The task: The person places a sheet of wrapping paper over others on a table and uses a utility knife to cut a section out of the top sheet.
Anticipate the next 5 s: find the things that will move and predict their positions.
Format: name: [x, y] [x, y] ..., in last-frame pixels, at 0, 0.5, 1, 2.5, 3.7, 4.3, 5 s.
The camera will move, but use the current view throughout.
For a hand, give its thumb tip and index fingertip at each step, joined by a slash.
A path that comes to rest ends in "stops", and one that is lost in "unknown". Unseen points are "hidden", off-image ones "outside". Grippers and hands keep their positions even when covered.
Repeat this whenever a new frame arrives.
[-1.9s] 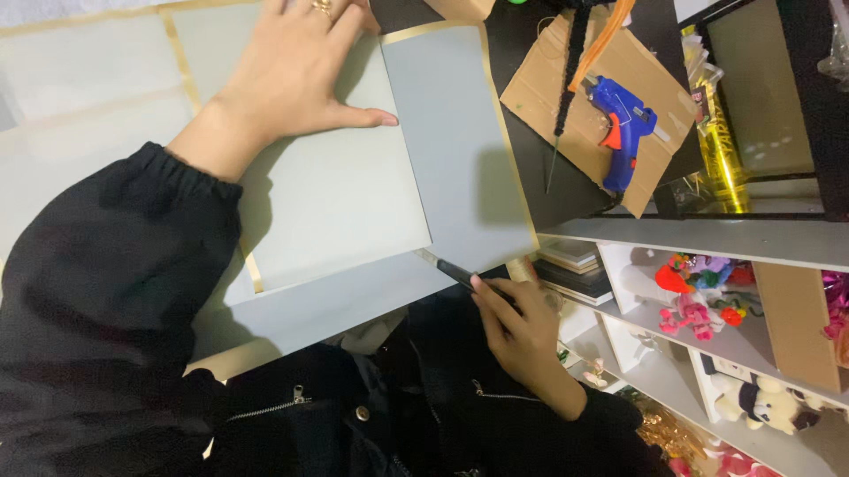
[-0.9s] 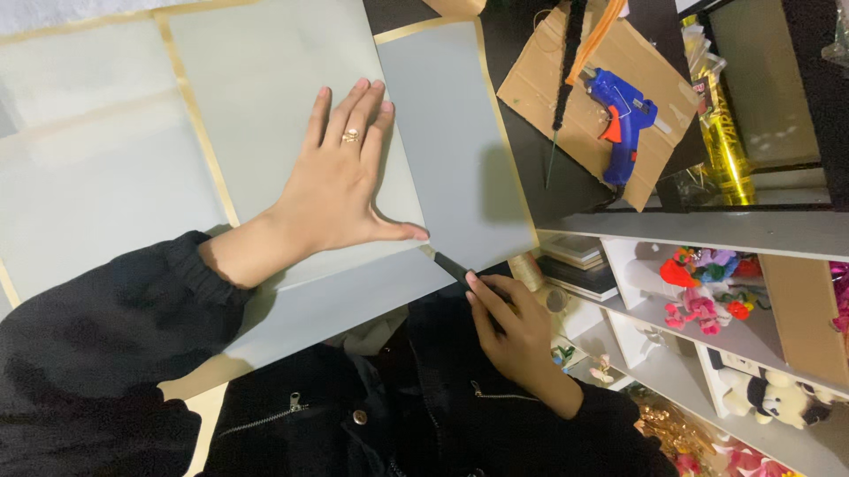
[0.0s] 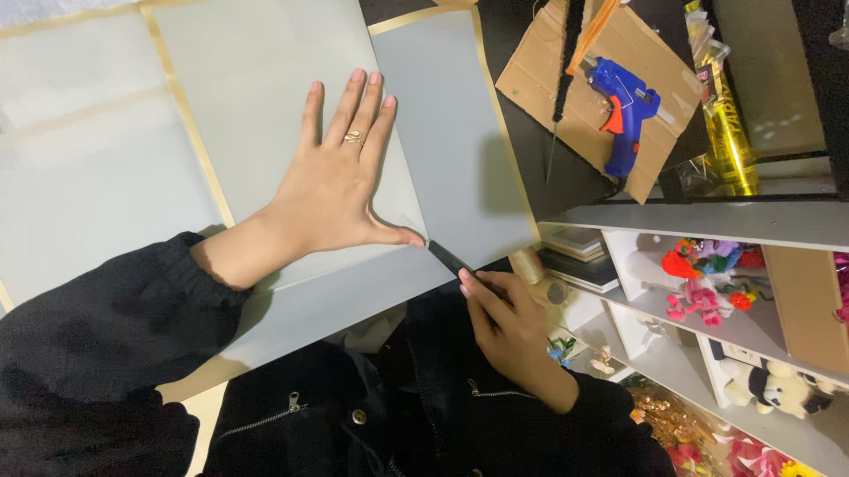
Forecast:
black and yellow utility knife: [463, 272] [466, 269] [468, 264] [463, 236] [458, 218] [458, 209] [449, 202]
left hand: [426, 247]/[391, 96] [427, 247]/[391, 96] [427, 247]/[390, 96] [427, 246]/[391, 97] [427, 246]/[391, 97] [426, 216]/[389, 99] [424, 222]/[382, 78]
right hand: [470, 287]/[464, 273] [473, 286]/[467, 270] [475, 278]/[468, 264] [473, 255]/[464, 238] [474, 233]/[460, 218] [472, 225]/[458, 210] [463, 219]/[448, 203]

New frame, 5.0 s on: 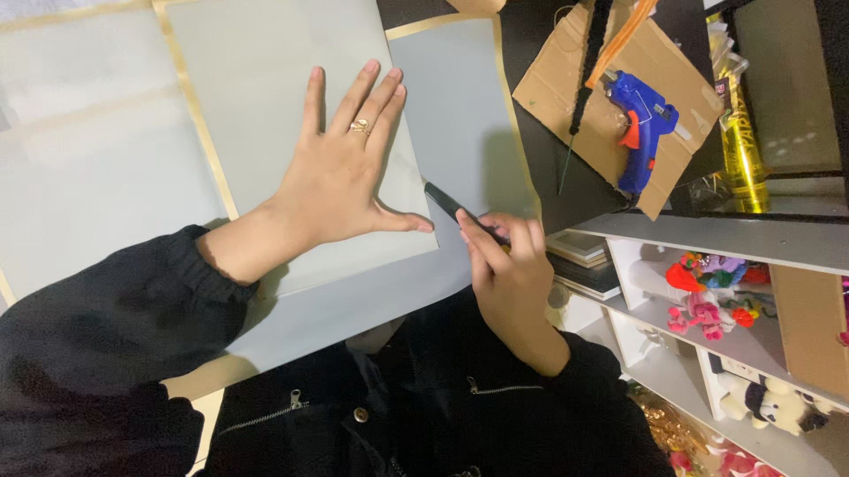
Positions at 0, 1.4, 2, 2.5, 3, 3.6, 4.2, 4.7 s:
black and yellow utility knife: [460, 213] [462, 197] [455, 180] [455, 176] [450, 164] [449, 150] [445, 135] [443, 115]
left hand: [434, 235]/[399, 86] [424, 217]/[388, 61] [423, 216]/[387, 60] [417, 165]/[381, 57] [414, 173]/[376, 24] [414, 171]/[376, 24] [410, 133]/[368, 18] [408, 134]/outside
right hand: [473, 230]/[460, 215] [482, 218]/[461, 198] [478, 194]/[456, 182] [480, 193]/[457, 181] [476, 187]/[450, 170] [480, 174]/[451, 153] [476, 161]/[451, 141] [466, 140]/[447, 122]

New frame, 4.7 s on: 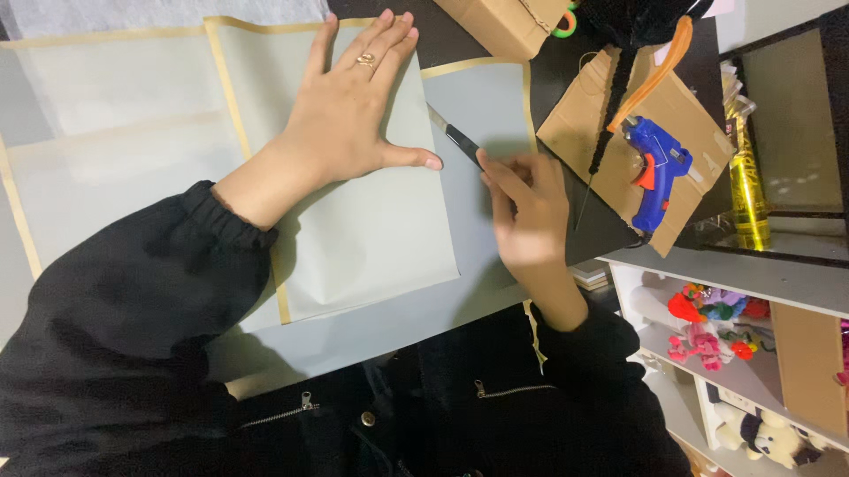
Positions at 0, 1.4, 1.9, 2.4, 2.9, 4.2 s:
black and yellow utility knife: [474, 151] [463, 106] [457, 96] [456, 79] [452, 71] [482, 108]
smaller gold-edged wrapping paper piece: [340, 162] [340, 162] [340, 162] [340, 162] [340, 162] [184, 115]
left hand: [440, 169]/[410, 31] [438, 167]/[407, 31] [439, 169]/[406, 27] [437, 169]/[405, 27] [438, 170]/[408, 28] [145, 21]/[142, 60]
right hand: [493, 175]/[478, 159] [488, 128]/[471, 108] [480, 119]/[464, 96] [480, 105]/[464, 83] [471, 97]/[457, 72] [568, 237]/[557, 216]

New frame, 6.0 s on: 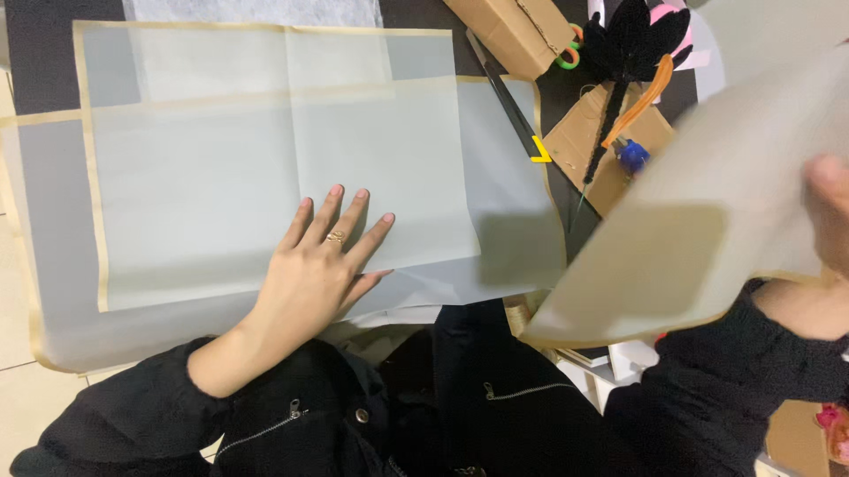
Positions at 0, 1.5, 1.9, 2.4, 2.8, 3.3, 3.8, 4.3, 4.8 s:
gold-edged translucent wrapping sheet: [281, 162] [301, 154] [380, 211] [333, 258] [354, 290] [327, 222] [316, 215] stops
smaller gold-edged wrapping paper piece: [703, 225] hidden hidden [393, 283] stops
left hand: [386, 275]/[390, 219] [353, 255]/[399, 230] [405, 320]/[452, 315] [262, 375]/[271, 355] [234, 380]/[245, 369] [169, 311]/[133, 273] [185, 207]/[142, 140] [176, 190]/[157, 172] [149, 200]/[145, 183]
right hand: [787, 185]/[801, 124] [426, 60]/[418, 55] [537, 120]/[522, 99] [531, 240]/[494, 215] [503, 250]/[478, 268] [412, 166]/[439, 179] [403, 152]/[432, 155] [400, 151]/[429, 152] [408, 125]/[436, 112]

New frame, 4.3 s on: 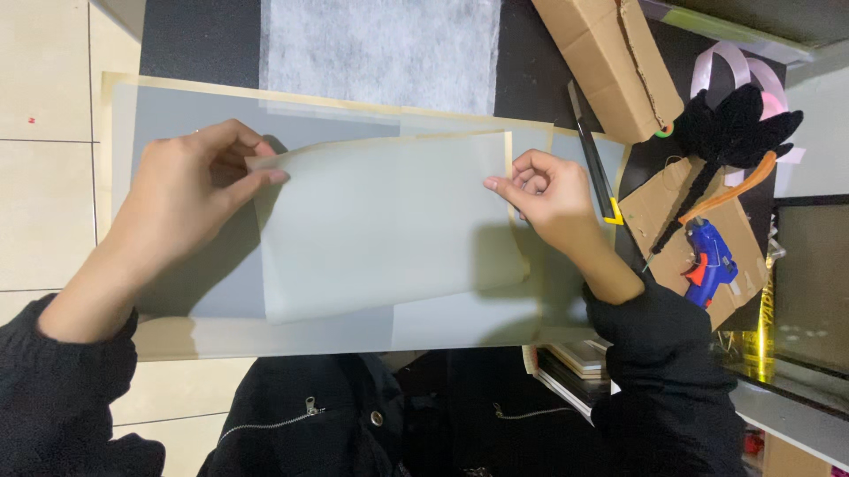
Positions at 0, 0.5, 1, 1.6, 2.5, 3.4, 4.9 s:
gold-edged translucent wrapping sheet: [389, 223] [399, 233] [397, 225] [398, 227] [402, 232] [450, 177] [428, 200]
left hand: [281, 181]/[267, 160] [268, 194]/[267, 177] [270, 178]/[259, 156] [274, 176]/[264, 156] [284, 182]/[277, 158] [290, 259]/[328, 248] [374, 211]/[380, 207]
right hand: [489, 183]/[519, 191] [511, 164]/[544, 159] [513, 157]/[556, 179] [513, 159]/[553, 180] [514, 162]/[559, 183] [587, 278]/[580, 264] [479, 230]/[462, 218]

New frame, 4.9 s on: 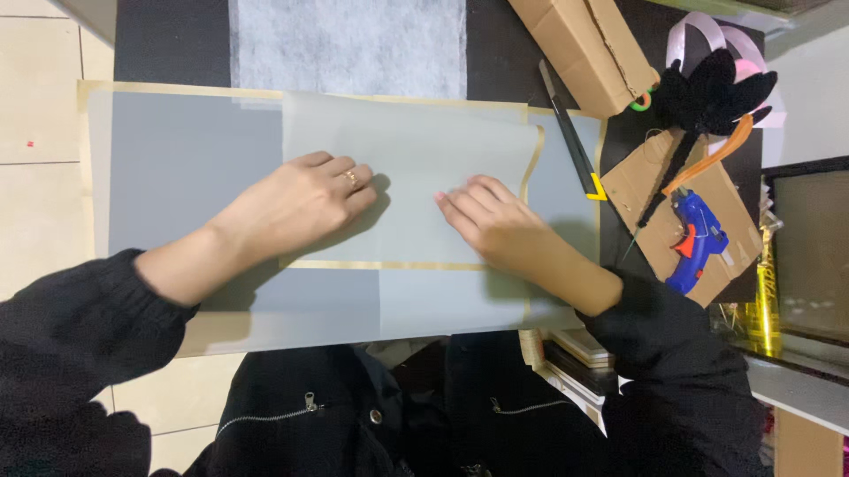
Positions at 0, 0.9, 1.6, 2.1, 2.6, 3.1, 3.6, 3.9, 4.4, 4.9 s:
left hand: [352, 197]/[358, 193] [385, 193]/[420, 162] [384, 185]/[379, 100] [388, 178]/[369, 95] [389, 183]/[367, 94] [406, 167]/[385, 85] [490, 176]/[506, 124] [487, 170]/[487, 121] [365, 159]/[359, 105] [329, 178]/[286, 88]
right hand: [458, 210]/[440, 199] [433, 225]/[425, 153] [428, 226]/[426, 153] [429, 221]/[427, 142] [403, 200]/[408, 115] [488, 194]/[523, 122] stops

